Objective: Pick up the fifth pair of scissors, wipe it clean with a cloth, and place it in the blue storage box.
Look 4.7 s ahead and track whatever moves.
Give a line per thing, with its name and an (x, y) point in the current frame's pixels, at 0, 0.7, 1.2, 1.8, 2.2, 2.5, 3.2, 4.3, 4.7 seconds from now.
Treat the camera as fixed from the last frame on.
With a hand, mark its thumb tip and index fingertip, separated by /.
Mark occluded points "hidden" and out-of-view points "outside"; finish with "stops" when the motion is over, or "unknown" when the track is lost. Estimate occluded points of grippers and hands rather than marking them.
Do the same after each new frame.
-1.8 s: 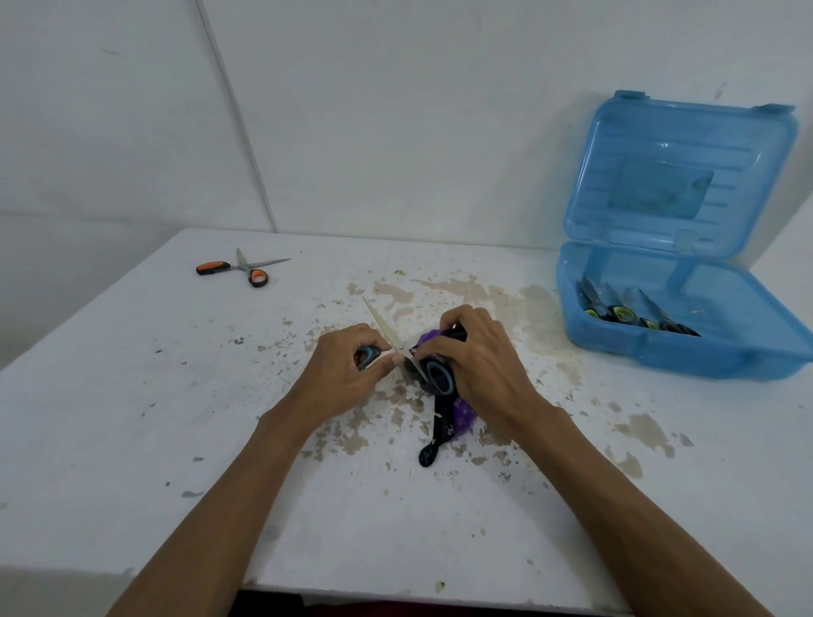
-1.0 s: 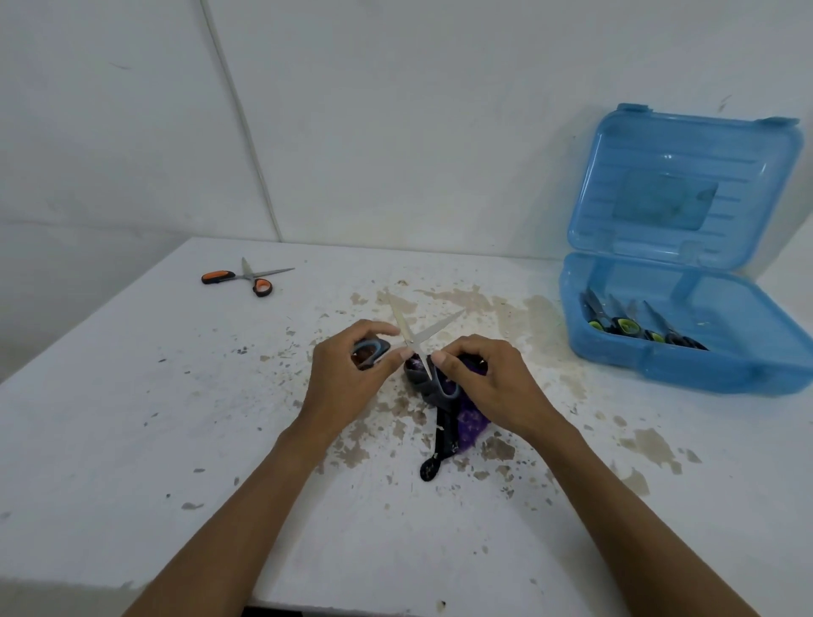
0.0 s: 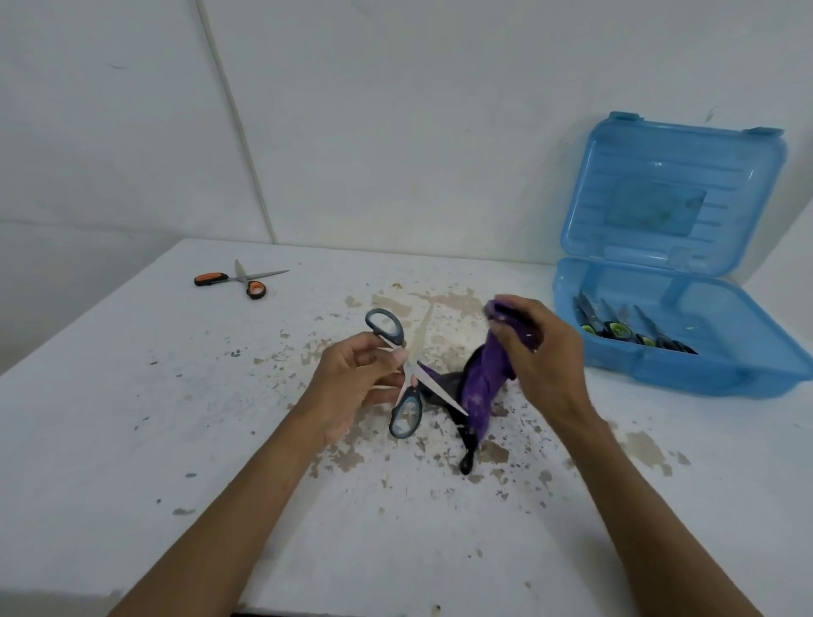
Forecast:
blue-and-black-handled scissors: (412, 366) (414, 383) (411, 380) (368, 325) (405, 344) (394, 331) (383, 329) (377, 343) (381, 343)
purple and gray cloth: (478, 382) (447, 394) (448, 395) (467, 392) (457, 414) (457, 414) (457, 414) (463, 397) (487, 405)
left hand: (403, 355)/(404, 352) (412, 374)/(412, 366) (408, 374)/(410, 369) (355, 315)/(353, 306) (393, 345)/(399, 334) (395, 339)/(387, 312) (383, 335)/(384, 339) (379, 345)/(372, 354) (383, 348)/(376, 357)
right hand: (495, 323)/(497, 299) (416, 367)/(429, 356) (421, 363)/(428, 349) (480, 325)/(485, 324) (437, 333)/(417, 373) (434, 344)/(429, 367) (438, 350)/(434, 366) (441, 359)/(463, 355) (479, 328)/(502, 335)

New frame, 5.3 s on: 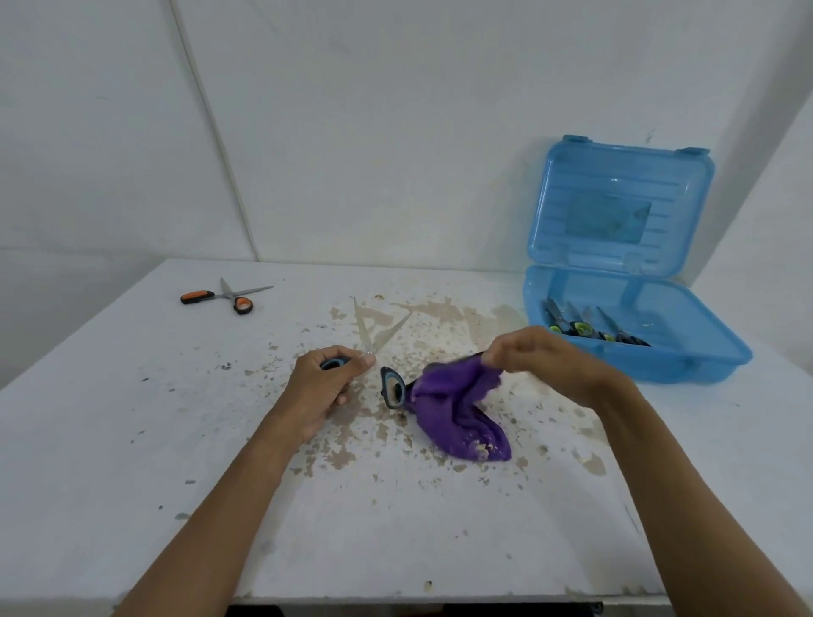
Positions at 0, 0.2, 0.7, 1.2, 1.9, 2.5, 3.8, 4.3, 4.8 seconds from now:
blue-and-black-handled scissors: (371, 354) (371, 350) (380, 360) (384, 362) (396, 371) (397, 373) (395, 394) (387, 384) (395, 410)
purple and gray cloth: (457, 407) (492, 368) (477, 399) (475, 399) (473, 403) (457, 407) (462, 404) (463, 379) (467, 394)
left hand: (373, 355)/(368, 365) (372, 353)/(366, 363) (377, 356)/(374, 367) (383, 362)/(376, 373) (392, 371)/(386, 379) (397, 373)/(389, 382) (397, 392)/(388, 398) (389, 386)/(379, 395) (398, 409)/(389, 410)
right hand: (480, 356)/(483, 373) (519, 282)/(488, 281) (412, 382)/(388, 344) (406, 352)/(404, 342) (408, 352)/(411, 338) (421, 348)/(425, 342) (400, 373)/(392, 354) (465, 313)/(474, 293) (391, 379)/(384, 356)

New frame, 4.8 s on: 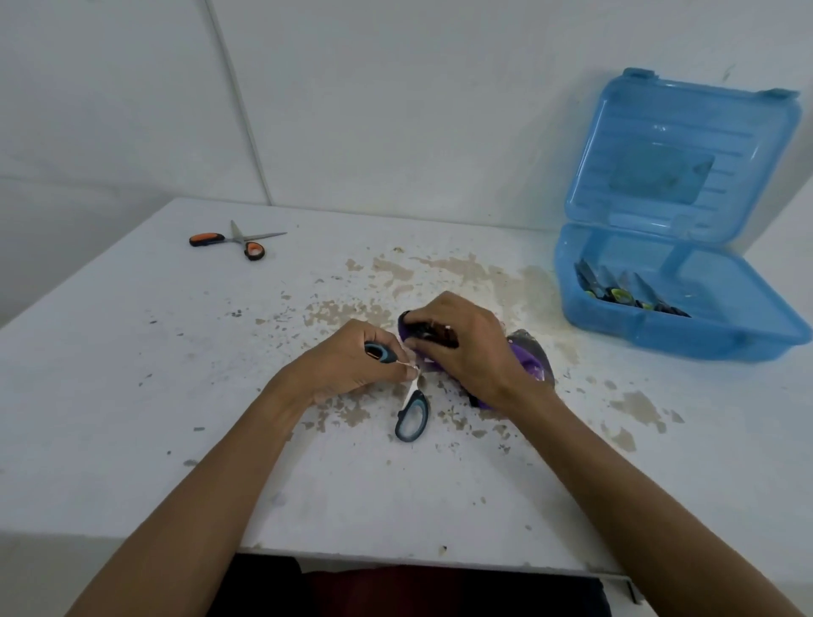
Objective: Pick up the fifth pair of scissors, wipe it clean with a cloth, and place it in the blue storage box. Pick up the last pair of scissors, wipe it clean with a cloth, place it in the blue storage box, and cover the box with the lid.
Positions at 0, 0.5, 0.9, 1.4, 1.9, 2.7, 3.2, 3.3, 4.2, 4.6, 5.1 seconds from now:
blue-and-black-handled scissors: (415, 373) (390, 314) (407, 326) (409, 323) (389, 289) (396, 288) (435, 265) (449, 261) (665, 302) stops
purple and gray cloth: (508, 363) (497, 343) (491, 355) (496, 351) (473, 352) (499, 357) stops
left hand: (419, 371)/(409, 372) (389, 311)/(382, 321) (403, 328)/(395, 336) (407, 326)/(396, 335) (385, 293)/(382, 303) (395, 291)/(394, 304) (366, 265)/(382, 283) (405, 252)/(424, 269) (447, 271)/(434, 259) (428, 265)/(419, 257) (295, 271)/(273, 257)
right hand: (413, 340)/(406, 315) (500, 268)/(515, 247) (447, 292)/(456, 278) (438, 302)/(447, 289) (457, 301)/(461, 294) (422, 306)/(418, 301) (450, 286)/(445, 288) (466, 278)/(461, 284) (647, 294)/(679, 300) (638, 255)/(633, 271) (380, 297)/(389, 296)

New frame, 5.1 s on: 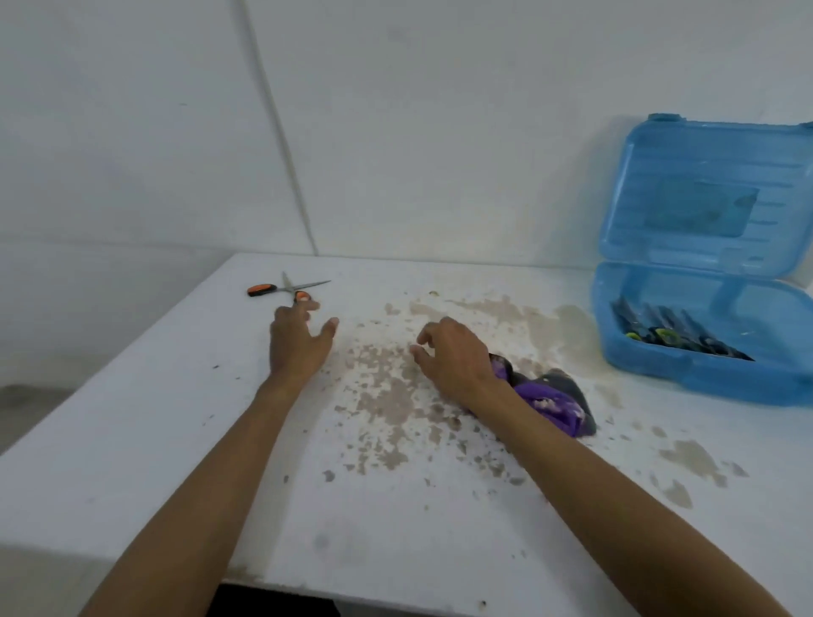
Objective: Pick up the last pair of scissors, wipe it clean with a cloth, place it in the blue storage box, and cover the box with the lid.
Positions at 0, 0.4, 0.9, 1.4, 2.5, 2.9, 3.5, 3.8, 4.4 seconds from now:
orange-and-black-handled scissors: (290, 289) (285, 289) (399, 290) (435, 308) (418, 332) (424, 338) (419, 340) (421, 341) (438, 355)
purple and gray cloth: (546, 401) (546, 401) (546, 401) (546, 401) (546, 401) (546, 401) (518, 409) (518, 407) (503, 387)
left hand: (336, 319)/(316, 307) (302, 309)/(297, 314) (411, 320)/(408, 319) (439, 314)/(405, 292) (411, 340)/(417, 345) (423, 344)/(423, 346) (418, 347)/(415, 350) (418, 347)/(414, 352) (434, 364)/(429, 365)
right hand: (414, 342)/(422, 340) (418, 344)/(425, 341) (431, 290)/(423, 321) (470, 316)/(466, 326) (454, 337)/(457, 348) (459, 348)/(459, 353) (487, 356)/(509, 370) (481, 364)/(516, 357) (486, 335)/(483, 314)

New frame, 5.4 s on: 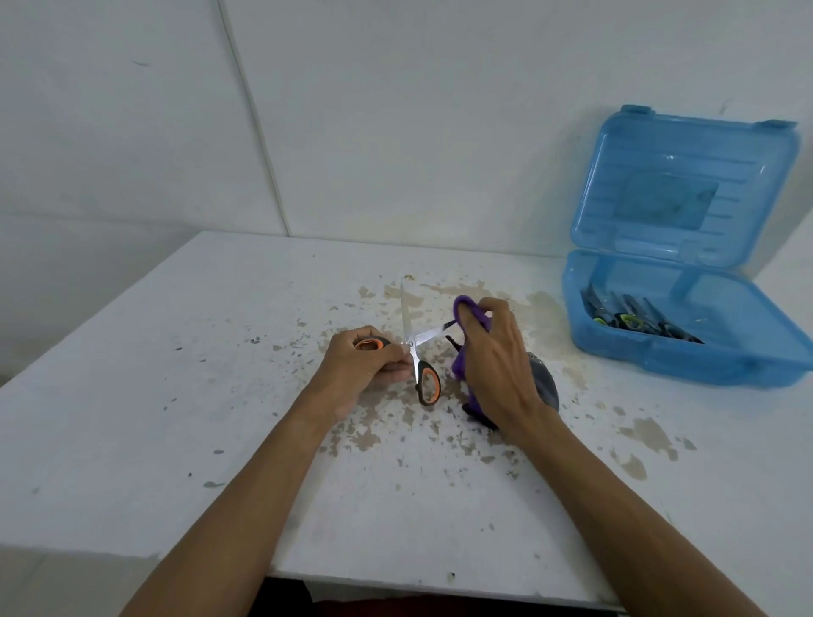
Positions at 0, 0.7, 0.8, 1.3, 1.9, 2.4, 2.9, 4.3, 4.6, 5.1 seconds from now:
orange-and-black-handled scissors: (412, 343) (409, 346) (410, 345) (419, 377) (420, 383) (423, 384) (405, 351) (438, 316) (455, 306) (430, 303)
left hand: (408, 353)/(401, 354) (404, 353)/(397, 354) (404, 355)/(398, 356) (411, 384)/(407, 383) (416, 387)/(408, 386) (418, 389)/(409, 387) (398, 357)/(389, 358) (380, 295)/(432, 324) (439, 341)/(433, 344) (406, 318)/(424, 316)
right hand: (467, 342)/(459, 307) (467, 364)/(450, 320) (475, 341)/(470, 307) (462, 361)/(449, 328) (453, 348)/(432, 327) (460, 340)/(444, 321) (470, 355)/(460, 316) (449, 328)/(448, 329) (453, 321)/(450, 325) (442, 309)/(452, 327)

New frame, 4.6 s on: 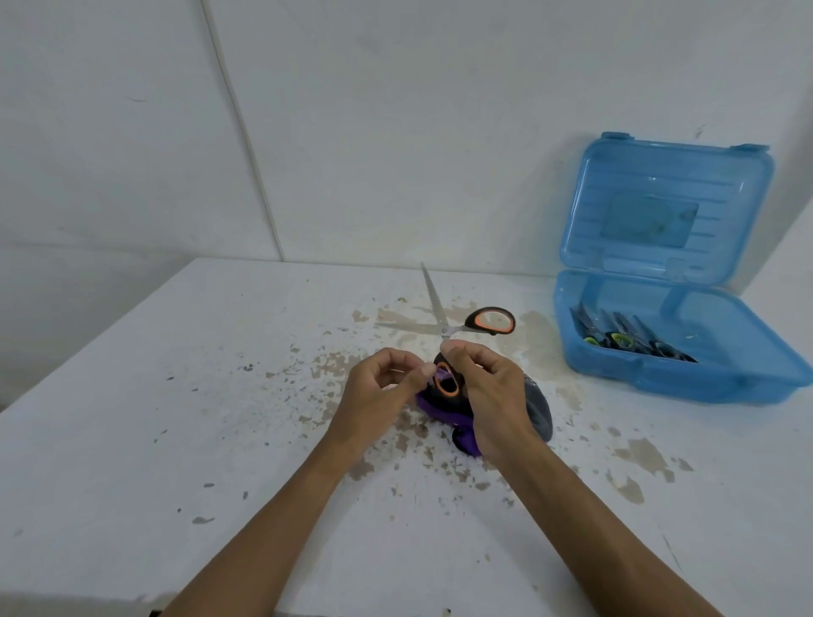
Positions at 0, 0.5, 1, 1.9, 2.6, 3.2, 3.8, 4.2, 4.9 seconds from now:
orange-and-black-handled scissors: (446, 331) (421, 329) (389, 336) (378, 338) (399, 351) (399, 370) (411, 412) (414, 418) (420, 430)
purple and gray cloth: (476, 410) (476, 410) (476, 410) (500, 392) (496, 414) (467, 410) (469, 422) (467, 417) (486, 416)
left hand: (431, 367)/(424, 369) (398, 344)/(415, 342) (388, 342)/(389, 346) (375, 342)/(372, 350) (392, 360)/(389, 363) (395, 372)/(387, 374) (406, 419)/(400, 414) (407, 426)/(403, 421) (412, 437)/(404, 430)
right hand: (444, 346)/(441, 350) (433, 335)/(443, 353) (474, 337)/(476, 348) (531, 290)/(534, 299) (441, 383)/(408, 340) (463, 377)/(448, 321) (458, 400)/(412, 374) (473, 396)/(430, 358) (478, 362)/(440, 348)

